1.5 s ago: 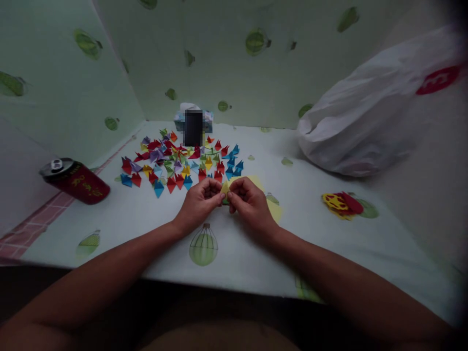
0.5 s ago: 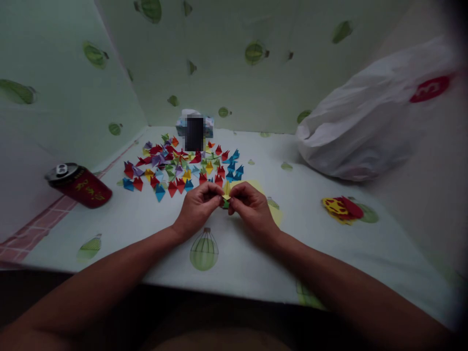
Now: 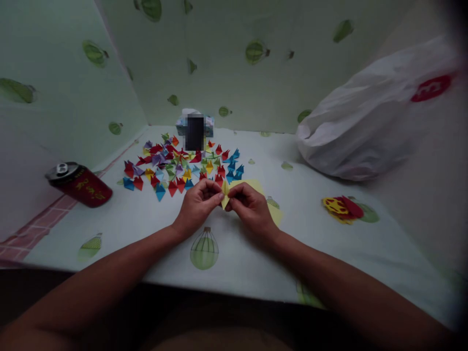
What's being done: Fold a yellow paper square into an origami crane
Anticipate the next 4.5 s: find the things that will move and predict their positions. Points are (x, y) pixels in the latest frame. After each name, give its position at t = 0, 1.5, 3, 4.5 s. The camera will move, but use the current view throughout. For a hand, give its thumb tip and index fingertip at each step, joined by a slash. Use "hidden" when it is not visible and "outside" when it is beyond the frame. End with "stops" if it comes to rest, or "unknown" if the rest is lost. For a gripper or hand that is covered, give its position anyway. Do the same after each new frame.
left hand: (226, 195)/(219, 192) (231, 197)/(223, 197) (229, 197)/(225, 201) (228, 195)/(221, 199)

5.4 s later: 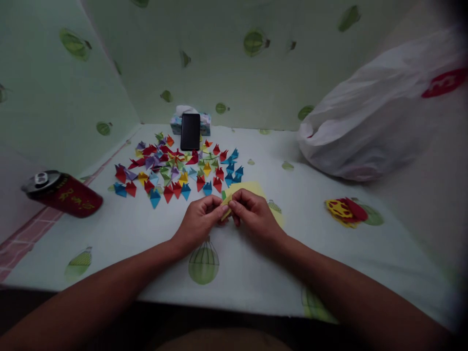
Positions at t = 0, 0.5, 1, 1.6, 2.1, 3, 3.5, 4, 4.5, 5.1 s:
partly folded yellow origami crane: (227, 210) (230, 212) (226, 203) (226, 204) (225, 199) (227, 202) (228, 205) stops
left hand: (232, 205)/(225, 213) (235, 210)/(226, 217) (231, 202)/(225, 213) (229, 205)/(226, 210) (226, 203)/(224, 209) (228, 208)/(228, 211) (222, 210)/(222, 216) (222, 210)/(222, 216) (221, 209)/(220, 215) (229, 212)/(223, 218)
right hand: (228, 202)/(233, 209) (231, 195)/(237, 212) (231, 194)/(235, 206) (228, 198)/(232, 205) (231, 203)/(227, 196) (233, 202)/(234, 198) (237, 201)/(236, 211) (236, 201)/(234, 207) (239, 205)/(242, 215) (238, 201)/(237, 212)

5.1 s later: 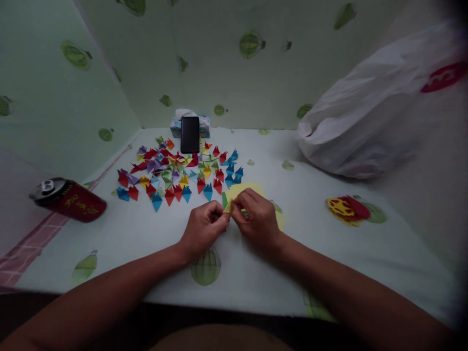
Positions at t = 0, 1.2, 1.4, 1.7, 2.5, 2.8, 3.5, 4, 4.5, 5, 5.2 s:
left hand: (230, 214)/(224, 220) (224, 207)/(223, 211) (224, 207)/(224, 210) (224, 203)/(226, 210) (226, 204)/(229, 207) (226, 204)/(229, 206) (225, 206)/(227, 208) (225, 204)/(225, 205) stops
right hand: (237, 202)/(238, 213) (231, 204)/(227, 204) (231, 203)/(227, 205) (233, 200)/(230, 206) (231, 203)/(229, 203) (234, 200)/(238, 200) (230, 204)/(231, 208) (230, 207)/(228, 214) (230, 206)/(225, 213) stops

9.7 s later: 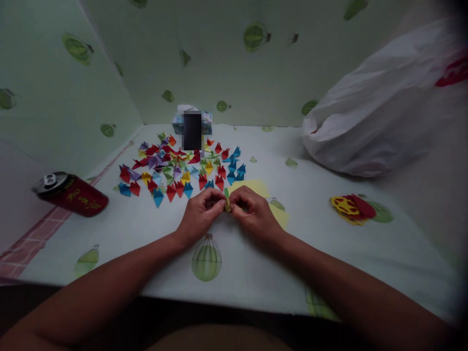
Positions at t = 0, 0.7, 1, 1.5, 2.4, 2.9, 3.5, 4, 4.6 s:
left hand: (227, 202)/(226, 201) (222, 200)/(219, 198) (220, 203)/(223, 200) (221, 202)/(224, 201) (235, 208)/(226, 192) (226, 203)/(229, 200) (225, 203)/(228, 206) (228, 204)/(225, 206) (226, 212)/(227, 207)
right hand: (234, 206)/(235, 211) (235, 208)/(233, 211) (227, 211)/(230, 214) (233, 209)/(237, 213) (239, 202)/(247, 215) (229, 209)/(234, 220) (232, 203)/(232, 209) (228, 200)/(231, 210) (230, 208)/(230, 214)

